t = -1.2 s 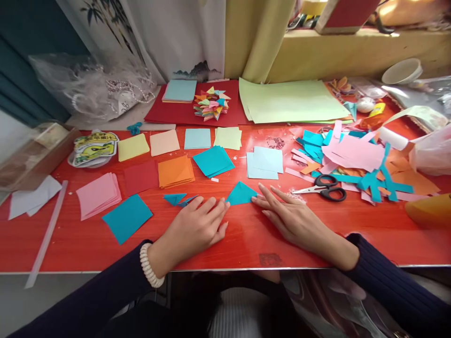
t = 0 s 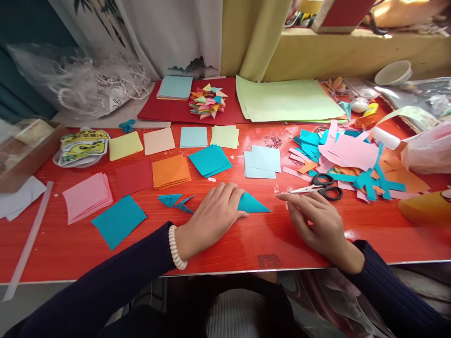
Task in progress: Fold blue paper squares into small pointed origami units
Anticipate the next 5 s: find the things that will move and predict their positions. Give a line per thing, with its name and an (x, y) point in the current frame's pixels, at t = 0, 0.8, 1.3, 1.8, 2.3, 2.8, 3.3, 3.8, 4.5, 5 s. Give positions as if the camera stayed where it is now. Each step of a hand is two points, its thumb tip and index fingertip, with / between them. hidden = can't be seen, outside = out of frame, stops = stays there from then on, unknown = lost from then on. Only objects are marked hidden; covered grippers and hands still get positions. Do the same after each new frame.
teal folded origami paper: (250, 203) (245, 206) (241, 203) (240, 200) (239, 199) (241, 199) (241, 198) (240, 197) (241, 195) (249, 209)
left hand: (248, 212)/(242, 194) (238, 221)/(242, 207) (237, 225)/(239, 207) (235, 222)/(235, 212) (233, 227)/(243, 215) (235, 226)/(242, 213) (235, 224)/(243, 211) (233, 227)/(240, 214) (234, 233)/(247, 215) (241, 224)/(243, 219)
right hand: (288, 206)/(275, 194) (262, 232)/(246, 218) (256, 231)/(244, 221) (255, 211)/(249, 211) (252, 210)/(249, 207) (256, 238)/(244, 219) (256, 238)/(243, 216) (255, 236)/(243, 217) (265, 224)/(249, 210) (282, 219)/(262, 211)

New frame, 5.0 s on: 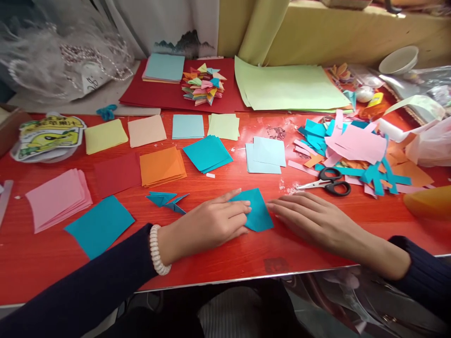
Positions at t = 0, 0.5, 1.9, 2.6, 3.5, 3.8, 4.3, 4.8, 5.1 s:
teal folded origami paper: (254, 209) (247, 200) (246, 202) (246, 202) (246, 197) (242, 194) (240, 194) stops
left hand: (246, 227)/(246, 221) (242, 231)/(245, 217) (240, 237)/(243, 224) (239, 238)/(240, 226) (231, 216)/(240, 208) (230, 218)/(241, 212) (233, 223)/(244, 216) (230, 221)/(243, 215) (234, 219)/(247, 212)
right hand: (291, 220)/(269, 211) (263, 220)/(252, 219) (269, 234)/(252, 221) (280, 220)/(267, 205) (266, 213)/(249, 217) (254, 204)/(249, 205) (248, 201)/(244, 196) (247, 202)/(244, 193) (247, 200)/(243, 190)

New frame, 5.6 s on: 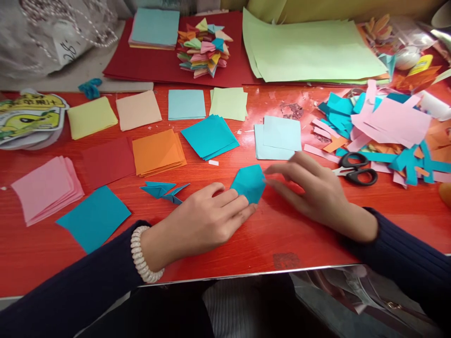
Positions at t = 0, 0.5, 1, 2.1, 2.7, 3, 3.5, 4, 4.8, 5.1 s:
left hand: (240, 215)/(256, 206) (236, 213)/(252, 210) (223, 191)/(235, 177) (235, 200)/(238, 198) (242, 199)/(238, 200) (244, 193)/(235, 196) (242, 193)/(241, 180) (246, 194)/(248, 175) (233, 207)/(243, 190) (229, 213)/(248, 201)
right hand: (272, 192)/(265, 181) (283, 183)/(274, 176) (273, 220)/(266, 208) (262, 210)/(253, 197) (261, 203)/(257, 199) (260, 197)/(260, 199) (259, 193)/(266, 190) (263, 190)/(258, 181) (268, 206)/(254, 194) (266, 204)/(253, 191)

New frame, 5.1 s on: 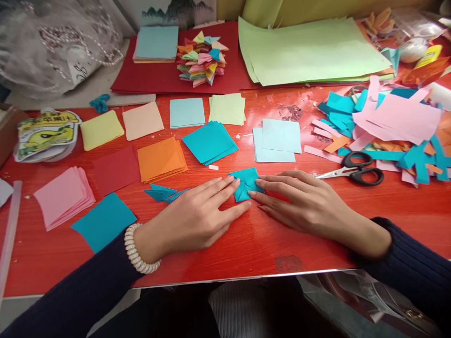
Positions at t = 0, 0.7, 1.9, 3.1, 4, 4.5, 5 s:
left hand: (229, 216)/(248, 204) (229, 220)/(248, 201) (231, 218)/(238, 201) (239, 212)/(245, 192) (240, 210)/(241, 192) (233, 205)/(242, 194) (235, 196)/(239, 192)
right hand: (266, 206)/(252, 194) (265, 205)/(251, 193) (272, 207)/(253, 199) (268, 210)/(251, 198) (265, 200)/(253, 194) (265, 199)/(251, 194) (265, 194)/(255, 193)

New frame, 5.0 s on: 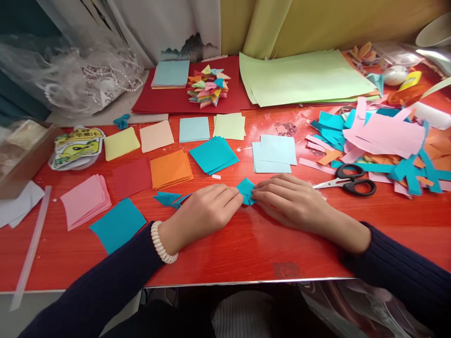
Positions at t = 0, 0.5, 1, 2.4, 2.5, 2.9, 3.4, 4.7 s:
left hand: (235, 203)/(240, 199) (245, 190)/(238, 189) (241, 187)/(236, 186) (237, 189)/(244, 173) (241, 196)/(250, 179) (246, 209)/(248, 189) (240, 201)/(249, 190) (238, 198)/(230, 196)
right hand: (262, 201)/(254, 200) (255, 183)/(252, 186) (250, 179)/(253, 179) (265, 210)/(249, 196) (266, 209)/(248, 196) (270, 203)/(252, 197) (271, 198)/(255, 196) (270, 180)/(258, 169)

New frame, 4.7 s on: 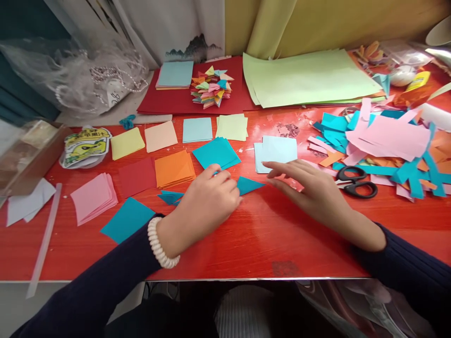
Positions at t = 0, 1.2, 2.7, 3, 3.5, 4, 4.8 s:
teal folded origami paper: (247, 186) (254, 191) (253, 190) (254, 190) (255, 190) (251, 190) (254, 179)
left hand: (239, 198)/(231, 196) (246, 192)/(250, 188) (244, 202)/(253, 198) (242, 201)/(254, 197) (239, 208)/(254, 201) (252, 197)/(250, 182) (260, 188)/(256, 189)
right hand: (271, 181)/(260, 170) (264, 195)/(255, 187) (268, 199)/(256, 195) (267, 198)/(256, 193) (266, 201)/(260, 195) (265, 198)/(259, 190) (261, 190)/(259, 188)

